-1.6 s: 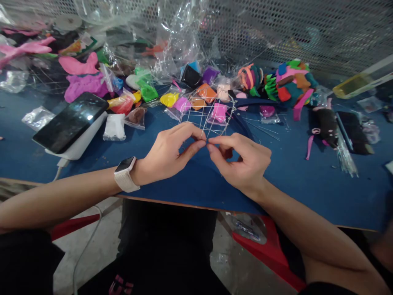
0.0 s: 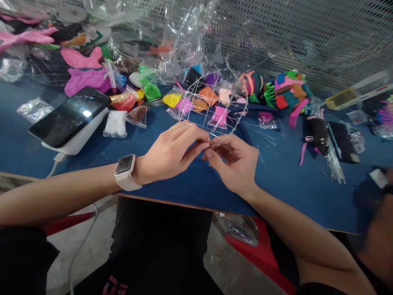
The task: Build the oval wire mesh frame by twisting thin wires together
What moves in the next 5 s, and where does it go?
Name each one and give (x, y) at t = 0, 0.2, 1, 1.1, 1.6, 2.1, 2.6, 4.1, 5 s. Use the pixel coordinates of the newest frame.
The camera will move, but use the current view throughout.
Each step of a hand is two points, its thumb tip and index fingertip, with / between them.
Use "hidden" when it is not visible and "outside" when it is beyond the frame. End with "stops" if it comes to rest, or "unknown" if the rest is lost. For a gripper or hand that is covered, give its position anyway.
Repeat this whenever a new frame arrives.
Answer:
oval wire mesh frame: (214, 105) (214, 104) (208, 104) (210, 100) (214, 105) (206, 105) (214, 116) (211, 110) (206, 109)
left hand: (205, 143)/(206, 145) (204, 142)/(204, 146) (202, 136)/(205, 136) (202, 139)/(206, 139) (200, 128)/(185, 126) (217, 142)/(201, 145) (209, 147)/(198, 147) (216, 148)/(199, 146) (217, 150)/(201, 146)
right hand: (200, 152)/(209, 146) (202, 150)/(208, 148) (206, 145)/(208, 142) (209, 145)/(211, 139) (225, 123)/(226, 128) (211, 137)/(212, 138) (203, 141)/(203, 151) (202, 141)/(206, 147) (207, 142)/(213, 131)

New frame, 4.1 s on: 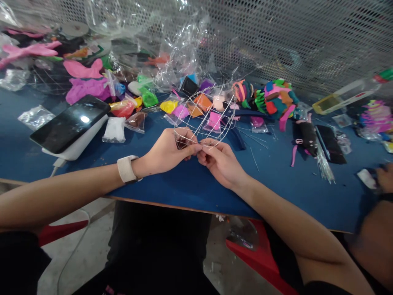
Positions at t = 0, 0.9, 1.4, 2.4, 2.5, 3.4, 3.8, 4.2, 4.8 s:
left hand: (211, 152)/(195, 149) (212, 154)/(197, 149) (213, 151)/(196, 149) (190, 134)/(183, 114) (191, 134)/(185, 127) (188, 119)/(182, 124) (190, 119)/(181, 125) (190, 117)/(180, 125) (190, 119)/(182, 128)
right hand: (198, 145)/(202, 150) (202, 146)/(208, 136) (198, 146)/(210, 136) (229, 123)/(225, 125) (228, 125)/(223, 125) (237, 122)/(230, 129) (240, 133)/(232, 133) (231, 134)/(228, 123) (234, 135)/(234, 132)

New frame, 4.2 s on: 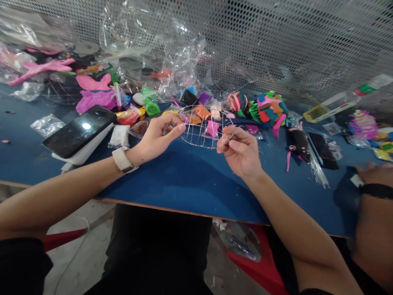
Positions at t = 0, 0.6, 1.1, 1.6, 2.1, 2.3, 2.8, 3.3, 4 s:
oval wire mesh frame: (204, 127) (205, 128) (201, 130) (199, 138) (197, 153) stops
left hand: (190, 126)/(181, 132) (190, 127)/(182, 135) (183, 125)/(178, 129) (184, 135)/(185, 137) (191, 154)/(184, 155) (188, 155)/(186, 157) (188, 160)/(185, 160) (189, 161)/(185, 160) (182, 155)/(186, 158)
right hand: (227, 141)/(224, 131) (229, 142)/(230, 139) (222, 133)/(223, 132) (201, 152)/(209, 153) (200, 165)/(214, 154) (200, 165)/(204, 150) (200, 165)/(202, 160) (199, 163)/(200, 161) (206, 162)/(206, 145)

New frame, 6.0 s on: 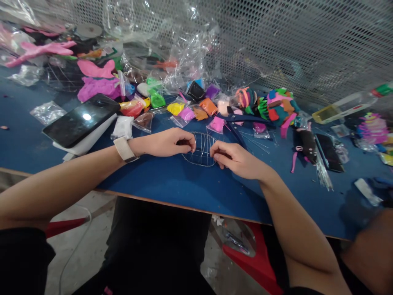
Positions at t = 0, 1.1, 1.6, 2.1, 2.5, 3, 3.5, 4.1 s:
left hand: (190, 150)/(191, 154) (197, 154)/(195, 140) (194, 157)/(194, 141) (192, 161)/(194, 140) (193, 162)/(197, 139) (193, 164)/(194, 142) stops
right hand: (213, 156)/(213, 159) (204, 157)/(212, 143) (203, 159)/(210, 141) (203, 172)/(205, 139) (204, 172)/(206, 139) (205, 167)/(207, 135) (205, 164)/(207, 139) (204, 165)/(207, 140)

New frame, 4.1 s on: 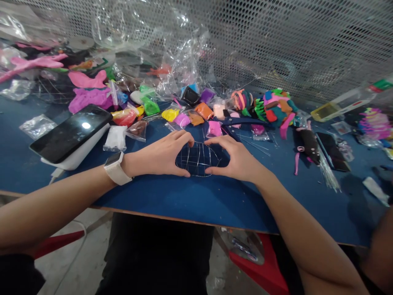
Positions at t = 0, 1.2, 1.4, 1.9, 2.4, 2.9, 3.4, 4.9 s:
long thin wire strand: hidden hidden hidden (180, 106) (190, 115) (190, 121) (209, 141) (199, 152)
left hand: (189, 173)/(190, 150) (161, 125)/(161, 129) (162, 124)/(162, 126) (160, 97)/(160, 104) (170, 122)/(164, 121) (148, 94)/(149, 104) (188, 138)/(184, 141) (172, 150)/(171, 154)
right hand: (202, 173)/(204, 145) (208, 157)/(207, 146) (208, 157)/(207, 146) (206, 158)/(206, 147) (219, 142)/(223, 150) (222, 141)/(239, 109) (227, 140)/(223, 147) (221, 155)/(215, 156)

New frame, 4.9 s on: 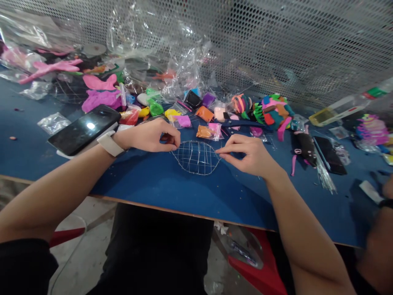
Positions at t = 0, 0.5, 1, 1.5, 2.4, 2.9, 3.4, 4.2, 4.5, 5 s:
long thin wire strand: (200, 150) (201, 147) (226, 157) (202, 148) (198, 147) (197, 145) (197, 139) (198, 139) (197, 139) (193, 136)
left hand: (175, 147)/(174, 151) (179, 144)/(178, 145) (176, 145)/(173, 149) (180, 141)/(180, 145) (177, 151)/(175, 155) (174, 148)/(172, 151) (171, 149)/(171, 151) (170, 149)/(169, 151) (168, 150)/(168, 152) (167, 148)/(166, 149)
right hand: (220, 153)/(215, 155) (223, 149)/(218, 152) (258, 159)/(260, 161) (219, 154)/(220, 157) (219, 145)/(212, 145) (216, 143)/(212, 146) (218, 136)/(210, 139) (218, 135)/(216, 136) (218, 135)/(215, 137) (215, 134)/(210, 135)

